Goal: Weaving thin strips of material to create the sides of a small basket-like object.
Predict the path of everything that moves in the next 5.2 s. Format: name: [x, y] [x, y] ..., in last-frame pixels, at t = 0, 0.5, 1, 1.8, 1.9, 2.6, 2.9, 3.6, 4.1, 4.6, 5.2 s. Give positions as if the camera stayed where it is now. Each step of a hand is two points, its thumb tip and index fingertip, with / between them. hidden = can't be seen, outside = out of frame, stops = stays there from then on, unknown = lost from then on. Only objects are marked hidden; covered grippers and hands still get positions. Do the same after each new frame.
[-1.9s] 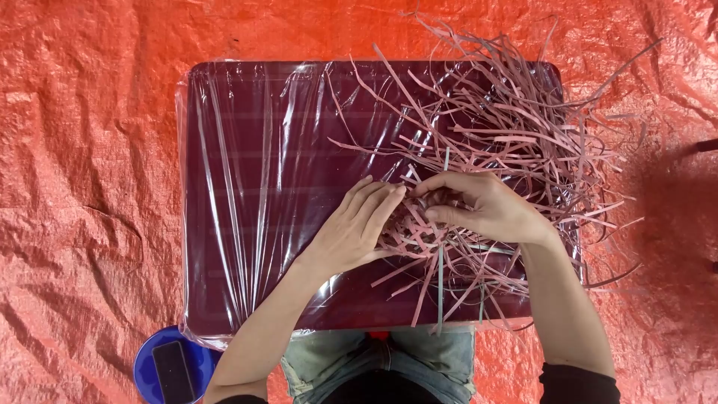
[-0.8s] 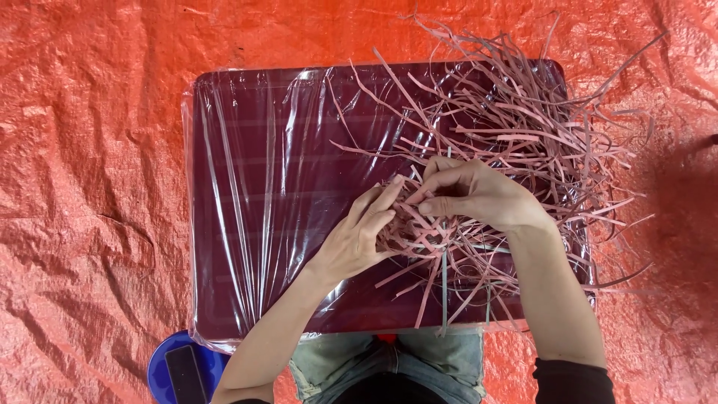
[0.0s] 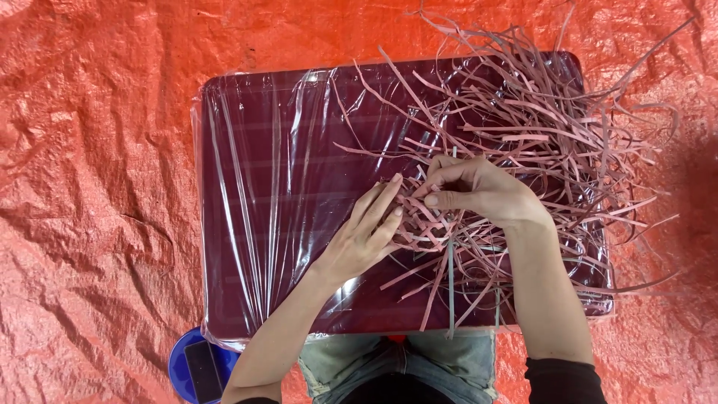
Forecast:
small pink woven basket: [413, 218] [424, 214] [408, 208] [397, 220] [398, 221] [397, 227] [399, 227] [396, 235] [394, 236] [397, 234] [400, 241]
left hand: [412, 232]/[403, 208] [419, 234]/[403, 212] [410, 234]/[373, 175] [388, 221]/[387, 185] [390, 222]/[387, 191] [390, 220]/[402, 213] [389, 219]/[395, 198] [395, 226]/[387, 229] [399, 225]/[393, 223] [374, 213]/[387, 211] [394, 232]/[375, 211]
right hand: [424, 203]/[417, 204] [432, 207]/[418, 195] [426, 196]/[417, 186] [412, 201]/[400, 193] [414, 205]/[402, 197] [412, 200]/[396, 198] [408, 222]/[397, 196] [404, 237]/[390, 213] [405, 230]/[389, 217] [407, 222]/[397, 209] [409, 219]/[394, 221]

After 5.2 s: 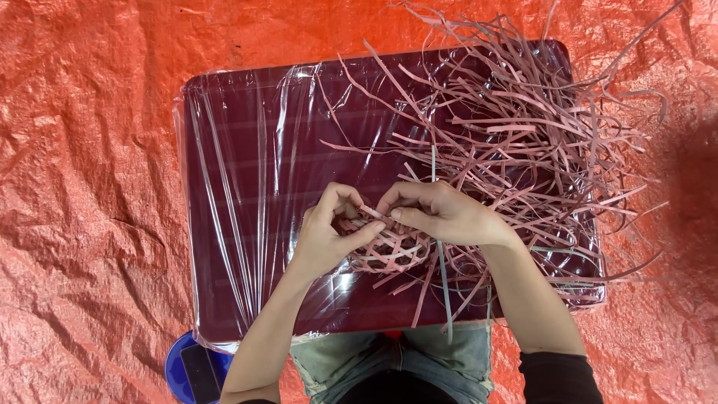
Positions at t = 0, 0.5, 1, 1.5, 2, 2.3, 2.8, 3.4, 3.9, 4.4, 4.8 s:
small pink woven basket: [387, 238] [384, 240] [383, 238] [381, 240] [381, 238] [383, 231] [382, 224] stops
left hand: [380, 229]/[361, 208] [379, 228]/[377, 214] [390, 230]/[377, 225] [383, 233]/[374, 225] [384, 236]/[373, 223] [399, 270]/[369, 211] [397, 251]/[396, 215] [395, 251]/[390, 217] [395, 251]/[398, 216] [393, 251]/[399, 218] [393, 254]/[402, 220]
right hand: [395, 216]/[380, 218] [390, 239]/[378, 220] [391, 236]/[377, 219] [391, 236]/[380, 225] [391, 237]/[381, 220] [396, 230]/[381, 207] [395, 225]/[384, 195] [400, 227]/[377, 192] [399, 230]/[376, 201] stops

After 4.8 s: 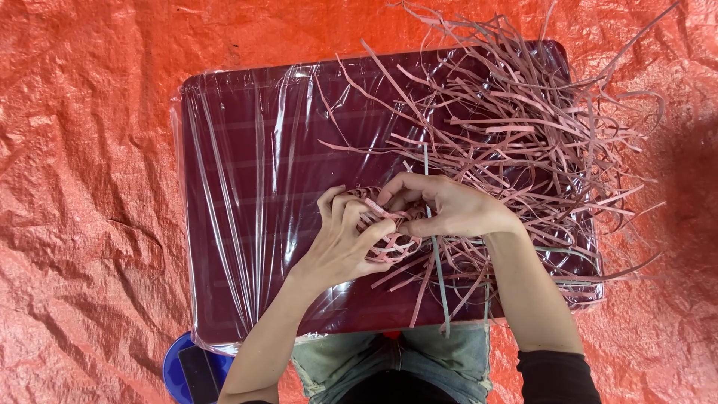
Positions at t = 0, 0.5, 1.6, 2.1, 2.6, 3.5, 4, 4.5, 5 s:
small pink woven basket: [380, 226] [381, 226] [389, 225] [389, 224] [388, 223] [380, 222] [381, 219] [378, 215] [375, 210]
left hand: [391, 257]/[400, 222] [390, 258]/[399, 224] [399, 259]/[385, 219] [402, 258]/[390, 218] [398, 253]/[392, 213] [370, 222]/[367, 217] [385, 240]/[365, 189] [398, 245]/[382, 191] [393, 236]/[375, 192]
right hand: [401, 233]/[378, 207] [396, 229]/[377, 202] [400, 232]/[378, 186] [400, 226]/[378, 184] [405, 229]/[381, 185] [385, 217]/[373, 196] [391, 210]/[381, 202] [387, 196]/[381, 183] [389, 184]/[378, 177]

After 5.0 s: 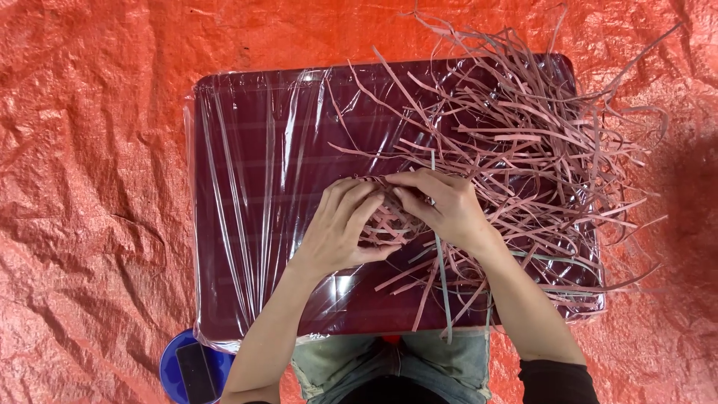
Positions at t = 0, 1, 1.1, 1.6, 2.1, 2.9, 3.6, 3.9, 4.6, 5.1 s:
small pink woven basket: [385, 213] [390, 216] [389, 216] [389, 217] [388, 217] [395, 212] [399, 216] [403, 223] [406, 235] [408, 243]
left hand: [400, 239]/[385, 196] [405, 244]/[398, 217] [406, 246]/[397, 217] [407, 247]/[399, 219] [404, 244]/[394, 211] [403, 245]/[389, 206] [408, 252]/[394, 199] [408, 263]/[391, 199] [404, 276]/[395, 209] [387, 243]/[394, 245]
right hand: [400, 188]/[388, 180] [423, 196]/[413, 211] [423, 195]/[412, 209] [422, 203]/[406, 215] [416, 204]/[406, 203] [415, 235]/[402, 196] [408, 212]/[398, 197] [411, 211]/[404, 203] [417, 223]/[415, 223] [404, 221]/[408, 228]

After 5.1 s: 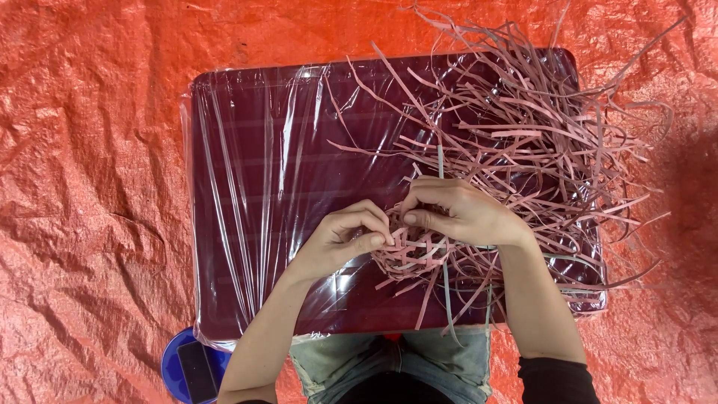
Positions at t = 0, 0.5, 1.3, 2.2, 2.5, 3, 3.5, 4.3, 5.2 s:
small pink woven basket: [408, 240] [407, 241] [408, 241] [411, 247] [412, 250] [411, 248] [411, 247] [385, 267] [380, 290]
left hand: [387, 241]/[394, 242] [388, 236]/[375, 234] [389, 231]/[385, 229] [396, 237]/[387, 241] [399, 242]/[388, 246] [383, 230]/[381, 251] [400, 249]/[389, 256] [370, 329]/[370, 207] [359, 310]/[325, 257]
right hand: [405, 218]/[408, 225] [404, 220]/[403, 227] [401, 219]/[400, 226] [405, 219]/[412, 240] [404, 224]/[413, 244] [410, 220]/[416, 238] [405, 228]/[403, 240] [421, 312]/[412, 282] [382, 349]/[414, 231]

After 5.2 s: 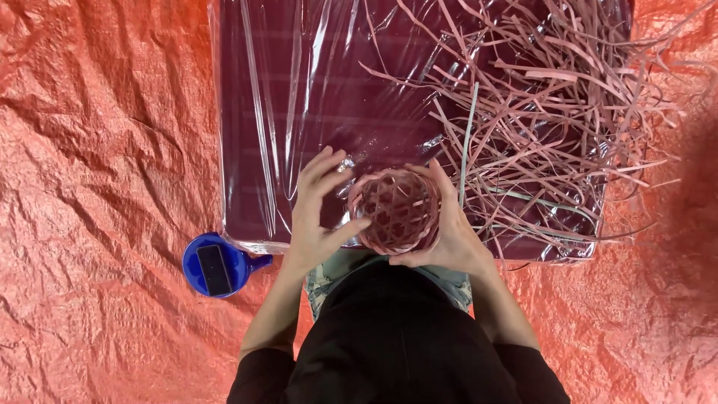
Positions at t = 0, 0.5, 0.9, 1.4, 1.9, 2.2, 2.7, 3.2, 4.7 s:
small pink woven basket: [394, 210] [386, 213] [379, 209] [387, 182] [386, 176] [388, 177] [386, 177] [380, 178] [369, 184]
left hand: [375, 221]/[350, 171] [380, 182]/[373, 190] [375, 181]/[370, 192] [386, 148]/[382, 161] [390, 161]/[388, 157] [389, 163]/[384, 159] [378, 144]/[382, 150] [369, 148]/[406, 119] [337, 180]/[329, 151]
right hand: [388, 259]/[434, 159] [382, 265]/[414, 165] [374, 257]/[398, 169] [372, 228]/[412, 142] [374, 223]/[414, 136] [373, 222]/[411, 139] [373, 225]/[409, 141] [366, 224]/[406, 142] [363, 209]/[397, 144]

